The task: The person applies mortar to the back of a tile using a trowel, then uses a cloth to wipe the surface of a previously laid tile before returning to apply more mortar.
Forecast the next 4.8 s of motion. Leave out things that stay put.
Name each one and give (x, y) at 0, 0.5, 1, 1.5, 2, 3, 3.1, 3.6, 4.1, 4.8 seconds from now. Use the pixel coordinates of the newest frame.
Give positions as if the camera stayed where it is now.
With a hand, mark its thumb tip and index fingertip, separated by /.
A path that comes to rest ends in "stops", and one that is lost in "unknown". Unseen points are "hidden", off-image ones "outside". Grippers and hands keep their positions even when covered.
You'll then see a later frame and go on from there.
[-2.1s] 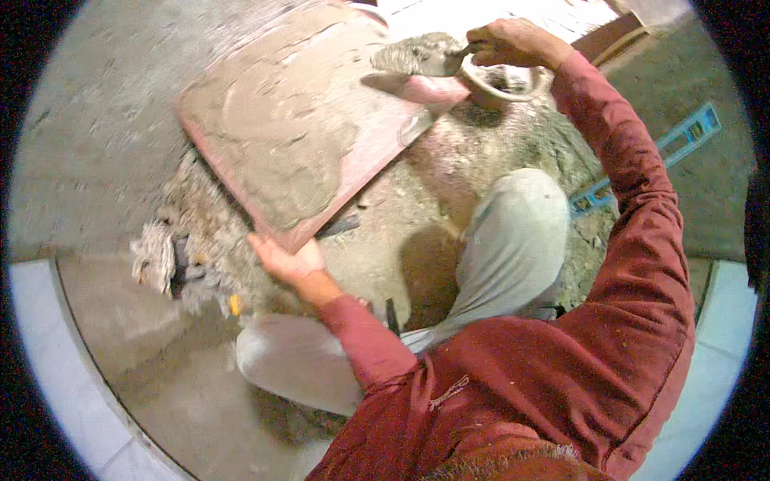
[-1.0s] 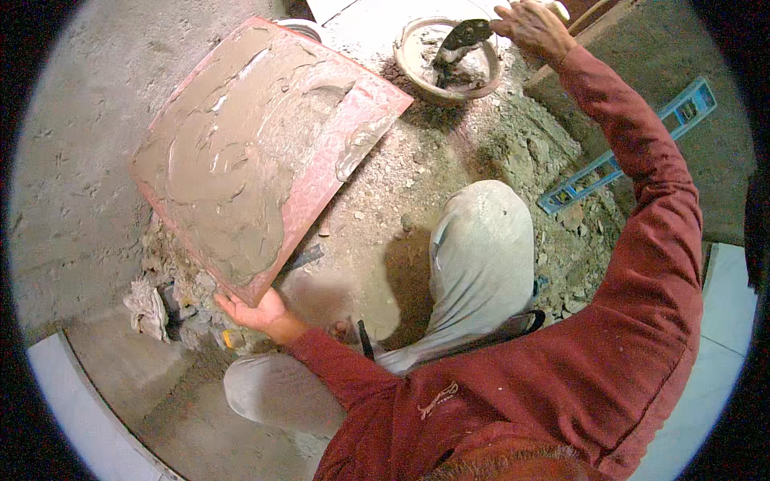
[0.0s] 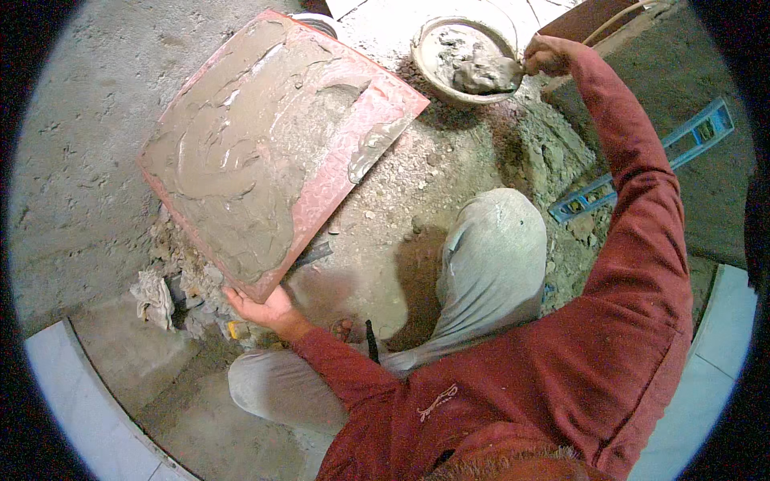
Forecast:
square mortar-covered tile: (271, 144) (268, 146) (260, 153) (254, 164) (250, 163) (246, 163) (245, 162) (244, 168) (255, 167) (266, 159)
trowel with yellow handle: (503, 72) (474, 53) (357, 90) (391, 134) (347, 100) (305, 168) (303, 155) (302, 81) (325, 86) (402, 131)
left hand: (226, 288)/(227, 264) (223, 288)/(226, 260) (225, 281)/(226, 250) (227, 281)/(227, 249) (225, 281)/(226, 246) (227, 283)/(226, 249) stops
right hand: (532, 67)/(529, 64) (503, 79)/(500, 78) (396, 109)/(395, 88) (412, 140)/(421, 154) (377, 114)/(380, 99) (354, 161)/(340, 148) (342, 139)/(327, 132) (321, 78)/(328, 82) (360, 71)/(370, 81) (427, 166)/(441, 151)

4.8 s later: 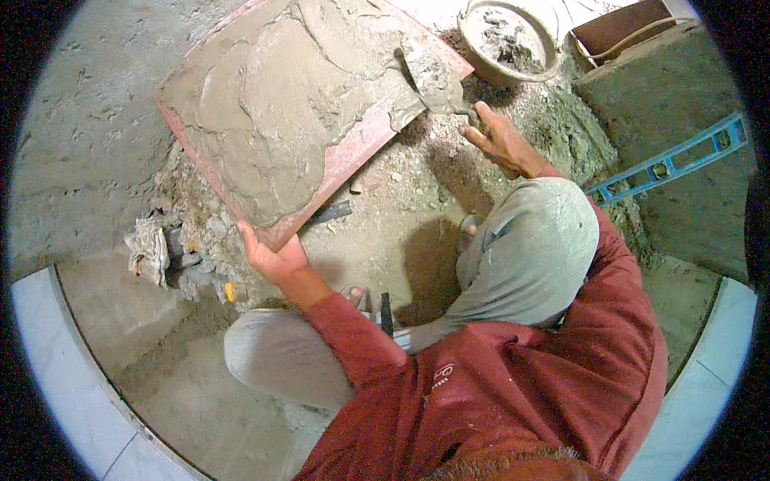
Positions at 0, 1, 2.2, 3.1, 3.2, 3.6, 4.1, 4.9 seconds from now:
trowel with yellow handle: (443, 94) (364, 145) (476, 64) (381, 147) (408, 105) (347, 179) (280, 74) (314, 7)
left hand: (238, 224)/(240, 200) (238, 218)/(238, 192) (238, 225)/(238, 194) (238, 226)/(239, 196) (237, 230)/(238, 198) (228, 249)/(233, 204) (232, 242)/(237, 203) (252, 230)/(263, 206)
right hand: (465, 132)/(479, 119) (398, 164)/(402, 149) (514, 88)/(510, 67) (441, 148)/(432, 139) (448, 135)/(442, 128) (397, 180)/(399, 172) (332, 50)/(315, 46) (321, 9)/(322, 25)

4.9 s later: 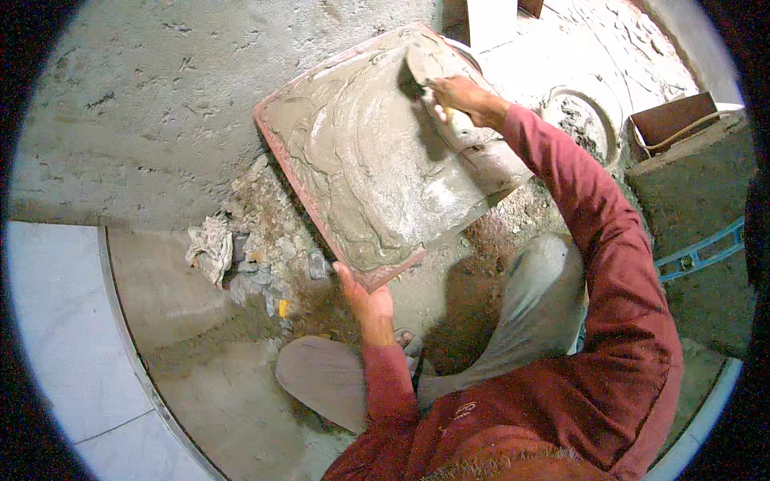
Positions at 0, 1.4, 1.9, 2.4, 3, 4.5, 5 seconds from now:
trowel with yellow handle: (425, 75) (419, 47) (358, 81) (319, 110) (361, 164) (525, 152) (514, 132)
right hand: (432, 78)/(429, 94) (440, 40)/(441, 54) (379, 68)/(384, 83) (344, 104)/(354, 109) (406, 147)/(402, 150) (558, 164)/(552, 152) (551, 162)/(542, 150)

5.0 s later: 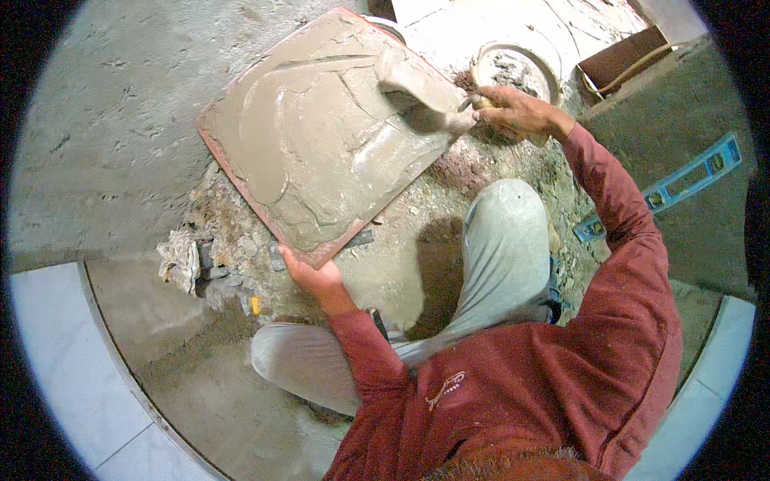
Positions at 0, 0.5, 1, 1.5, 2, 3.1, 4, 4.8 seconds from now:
trowel with yellow handle: (439, 91) (468, 147) (527, 114) (554, 57) (526, 89) (458, 121) (336, 130) (375, 65)
right hand: (482, 114)/(474, 104) (499, 185)/(504, 170) (553, 136)/(557, 125) (569, 78)/(573, 73) (557, 100)/(555, 92) (469, 129)/(467, 144) (366, 114)/(373, 113) (388, 75)/(388, 72)

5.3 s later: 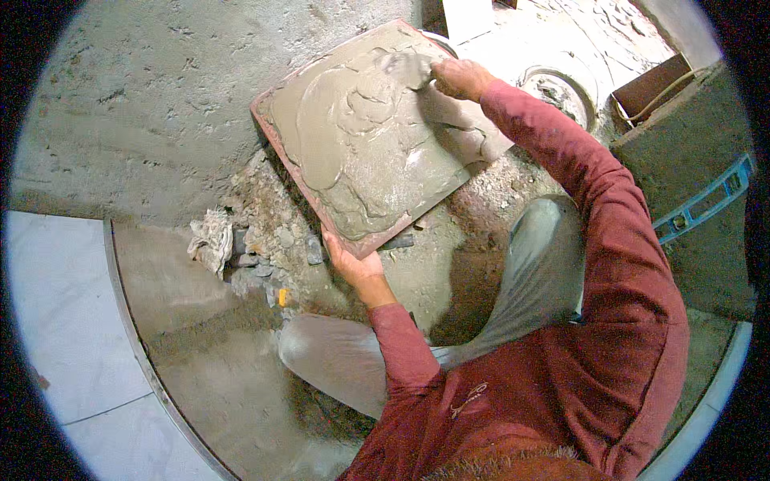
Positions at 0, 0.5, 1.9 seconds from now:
trowel with yellow handle: (417, 72) (461, 98) (420, 201)
right hand: (447, 84)/(451, 71) (481, 108)/(485, 113) (456, 217)/(448, 201)

